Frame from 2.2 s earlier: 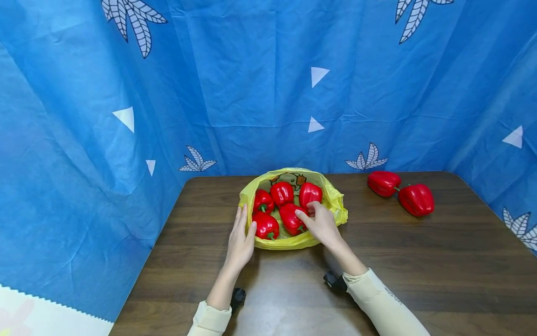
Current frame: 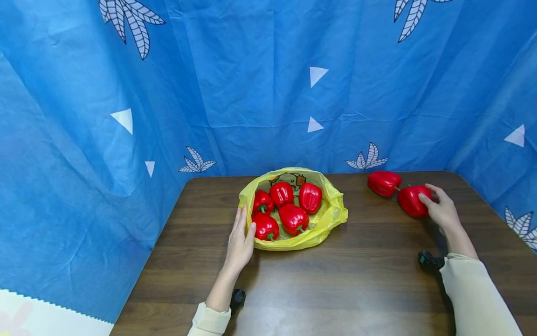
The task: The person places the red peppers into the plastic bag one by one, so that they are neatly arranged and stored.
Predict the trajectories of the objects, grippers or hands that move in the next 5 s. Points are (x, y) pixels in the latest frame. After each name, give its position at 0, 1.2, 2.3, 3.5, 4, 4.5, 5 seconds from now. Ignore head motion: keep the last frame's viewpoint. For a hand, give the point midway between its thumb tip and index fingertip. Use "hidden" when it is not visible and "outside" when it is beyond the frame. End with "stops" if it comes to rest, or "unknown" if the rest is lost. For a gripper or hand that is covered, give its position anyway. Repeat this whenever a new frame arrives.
red bell pepper: (415, 201) (397, 185) (313, 199) (312, 214) stops
right hand: (428, 188) (412, 173) (321, 188) (313, 204) (315, 205) (337, 188) (386, 163)

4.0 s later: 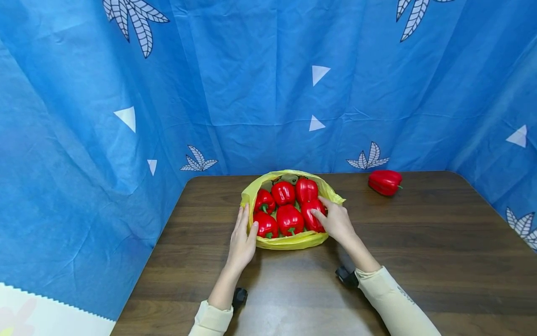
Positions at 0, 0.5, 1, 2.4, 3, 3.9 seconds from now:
red bell pepper: (384, 182) (384, 182) (384, 182) (385, 181) (362, 165) (293, 190)
right hand: (316, 204) (338, 187) (387, 163) (400, 177) (375, 162) (305, 184)

